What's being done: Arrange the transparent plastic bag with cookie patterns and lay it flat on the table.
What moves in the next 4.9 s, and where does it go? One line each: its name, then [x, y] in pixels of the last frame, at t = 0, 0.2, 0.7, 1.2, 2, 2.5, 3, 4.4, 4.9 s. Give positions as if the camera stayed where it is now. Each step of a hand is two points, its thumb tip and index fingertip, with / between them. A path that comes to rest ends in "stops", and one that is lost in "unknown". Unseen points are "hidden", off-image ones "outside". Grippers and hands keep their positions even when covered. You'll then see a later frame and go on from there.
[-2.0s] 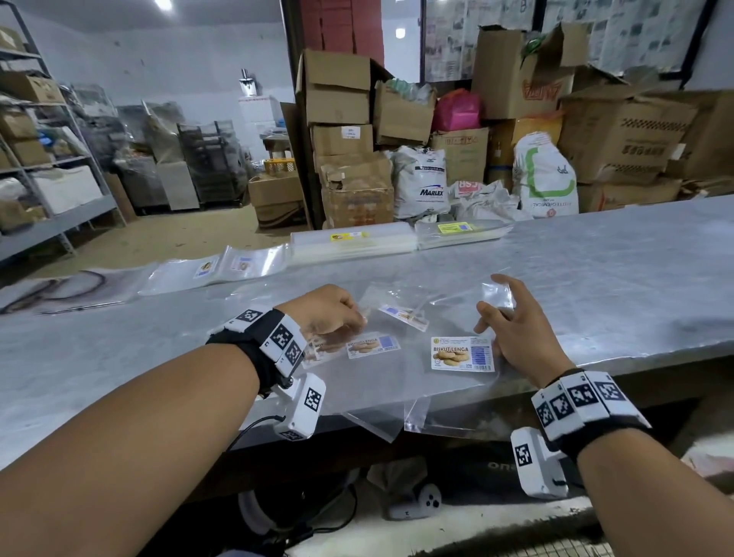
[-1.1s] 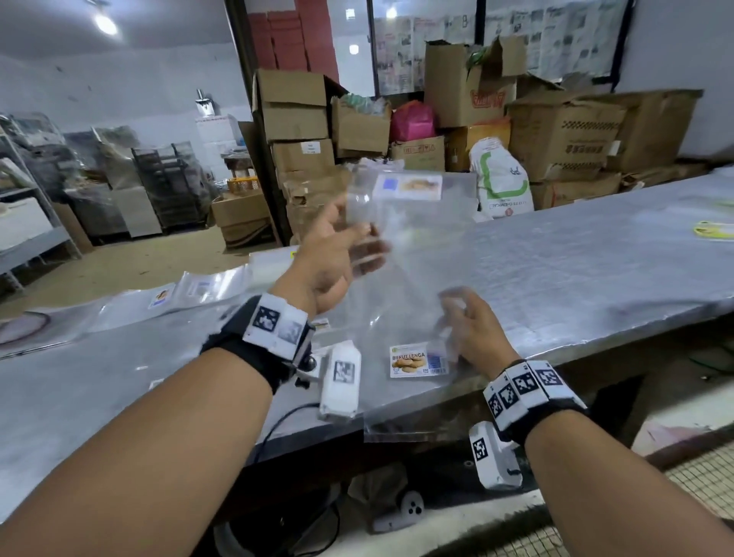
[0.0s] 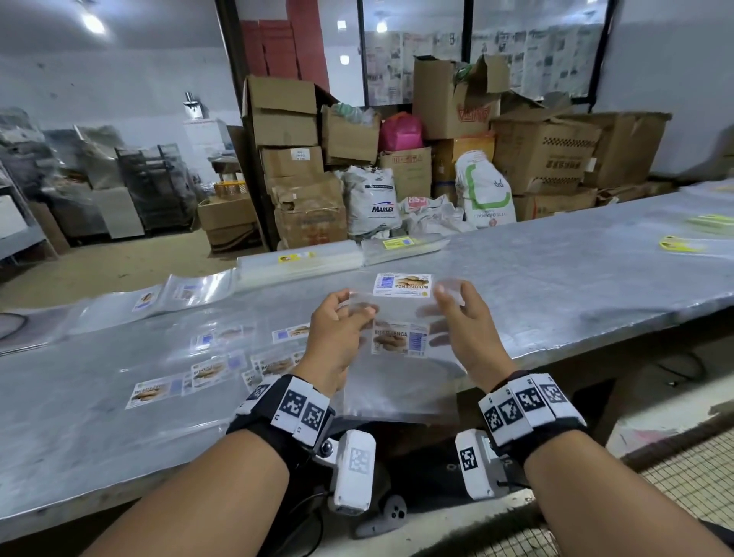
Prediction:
stack of clear cookie-label bags: [401, 345] [405, 343] [406, 342] [404, 212] [406, 345] [409, 308] [405, 257] [408, 337] [407, 339]
left hand: [372, 309]/[356, 292] [369, 299]/[370, 305] [377, 303]/[374, 302] [369, 224]/[366, 213] [403, 300]/[396, 299] [380, 296]/[380, 289] [379, 262]/[352, 241] [303, 368]/[286, 344] [287, 372]/[275, 340]
right hand: [443, 281]/[434, 288] [437, 281]/[435, 281] [437, 287]/[436, 277] [444, 209]/[444, 208] [441, 289]/[439, 291] [469, 235]/[448, 252] [435, 241]/[427, 253] [433, 299]/[429, 298] [433, 300]/[429, 300]

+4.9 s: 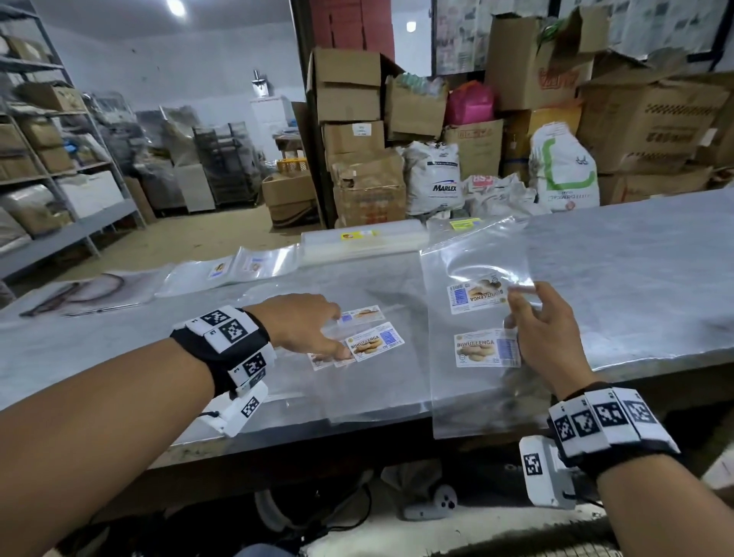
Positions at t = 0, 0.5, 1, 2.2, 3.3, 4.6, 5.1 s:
clear bag with cookie label: [378, 356] [382, 357] [385, 358] [368, 348] [409, 218] hidden hidden
left hand: [351, 353]/[338, 319] [366, 339]/[379, 312] [386, 342]/[412, 315] [355, 317]/[348, 304] [377, 221]/[373, 206] [460, 291]/[432, 268] [456, 275]/[426, 259]
right hand: [517, 289]/[510, 289] [514, 289]/[508, 287] [510, 292]/[505, 292] [507, 293]/[501, 294] [518, 288]/[512, 289] [543, 277]/[518, 287] [533, 277]/[520, 287]

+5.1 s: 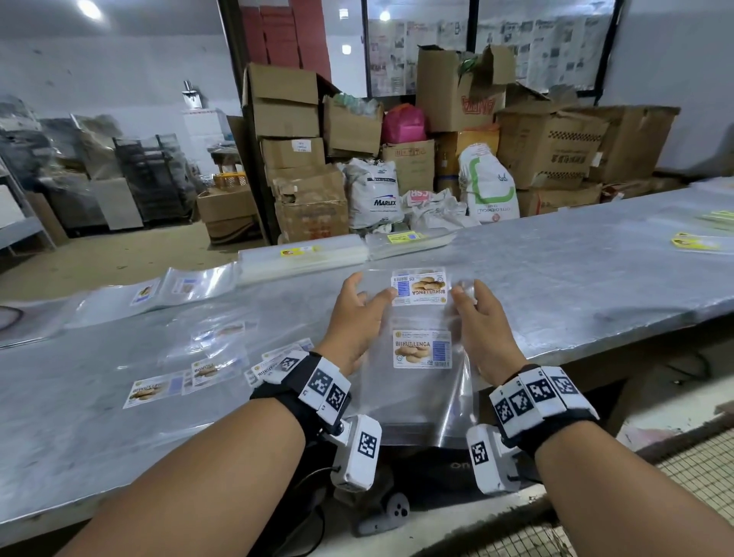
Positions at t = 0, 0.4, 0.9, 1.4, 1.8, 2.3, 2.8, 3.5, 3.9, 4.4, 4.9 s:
stack of clear cookie-label bags: [420, 339] [426, 334] [422, 309] [428, 350] [412, 355] stops
small bunch of clear cookie-label bags: [279, 365] [279, 365] [279, 365] [279, 365] [279, 372] [280, 361] [275, 360] [271, 370] [267, 364] [268, 346] [283, 271]
left hand: [390, 287]/[362, 273] [398, 294]/[402, 296] [388, 275]/[376, 262] [313, 341]/[322, 320] [291, 371]/[312, 329] [294, 361]/[325, 325] [286, 361]/[311, 337] [284, 378]/[307, 340] [285, 381]/[297, 341] [280, 326]/[280, 318] [291, 255]/[289, 245]
right hand: [456, 285]/[447, 295] [463, 272]/[450, 284] [454, 268]/[454, 268] [451, 294]/[450, 293] [431, 299]/[431, 301] [431, 297]/[433, 303] [427, 298]/[424, 300] [429, 300]/[429, 306] stops

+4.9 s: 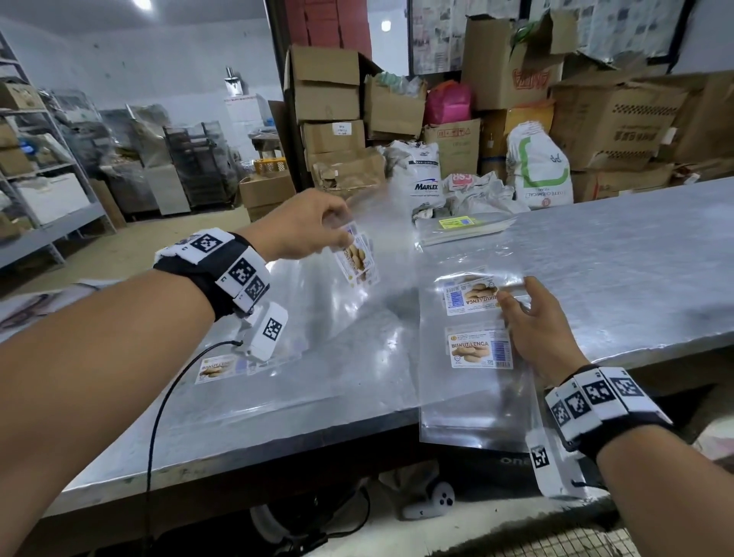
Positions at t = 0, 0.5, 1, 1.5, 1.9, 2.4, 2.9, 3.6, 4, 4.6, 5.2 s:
stack of clear cookie-label bags: [477, 347] [478, 348] [478, 348] [480, 348] [471, 347] [474, 347] [474, 336] [468, 304] [461, 288] [464, 295] [449, 316]
small bunch of clear cookie-label bags: [365, 255] [353, 292] [374, 255] [444, 262] [460, 341] [473, 344] hidden hidden hidden hidden hidden
left hand: [354, 240]/[351, 229] [345, 287]/[344, 272] [357, 238]/[355, 221] [414, 236]/[399, 223] [441, 288]/[425, 284] [451, 288]/[428, 293] [452, 271]/[425, 276] [436, 264]/[415, 249] [443, 264]/[429, 252] [392, 242]/[347, 203] [375, 290]/[396, 245]
right hand: [501, 289]/[502, 296] [502, 289]/[502, 295] [503, 288]/[504, 290] [507, 288]/[506, 283] [513, 285]/[512, 283] [520, 282]/[514, 284] [503, 280]/[503, 275] [504, 259]/[502, 265] [494, 246]/[491, 247] [477, 243]/[478, 244] [430, 266]/[423, 265]

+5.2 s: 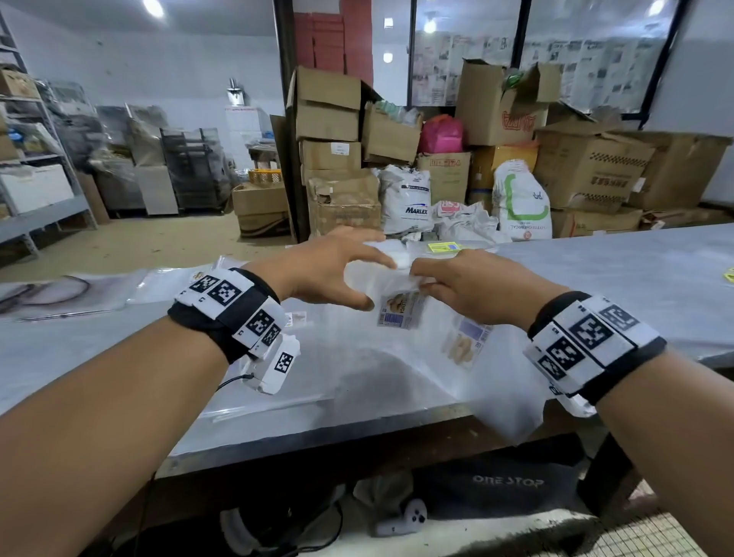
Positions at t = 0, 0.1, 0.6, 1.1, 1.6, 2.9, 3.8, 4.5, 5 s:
stack of clear cookie-label bags: [436, 331] [434, 329] [400, 329] [391, 309] [389, 307] [408, 321] [395, 326] [394, 351] [396, 372]
left hand: [370, 303]/[392, 263] [365, 294]/[371, 280] [319, 289]/[323, 292] [312, 297]/[310, 285] [324, 291]/[317, 282] [332, 306]/[331, 291] [325, 301]/[324, 294] [278, 312]/[275, 296] [272, 384]/[276, 352]
right hand: [422, 284]/[415, 283] [420, 281]/[414, 279] [452, 315]/[450, 300] [463, 282]/[470, 280] [456, 290]/[461, 290] [484, 289]/[492, 274] [390, 306]/[403, 302] [403, 280]/[415, 271] [412, 325]/[421, 318]

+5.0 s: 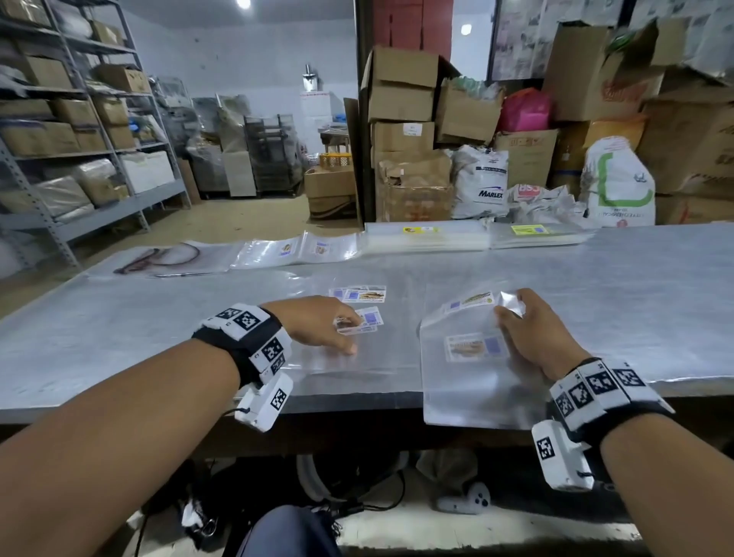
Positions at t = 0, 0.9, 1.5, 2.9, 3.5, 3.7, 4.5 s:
stack of clear cookie-label bags: [477, 350] [474, 350] [474, 350] [472, 353] [479, 351] [480, 360] [509, 346]
pair of clear cookie-label bags: [359, 327] [364, 330] [367, 331] [373, 312] [445, 248] [457, 305] [499, 320]
left hand: [358, 348]/[360, 320] [351, 315]/[342, 286] [357, 316]/[340, 304] [359, 291]/[352, 285] [417, 216]/[420, 188] [432, 288]/[428, 258] [464, 299]/[446, 277]
right hand: [499, 304]/[507, 299] [500, 301]/[506, 296] [499, 302]/[506, 295] [500, 303]/[505, 294] [509, 303]/[510, 294] [515, 307]/[511, 292] [544, 278]/[537, 265]

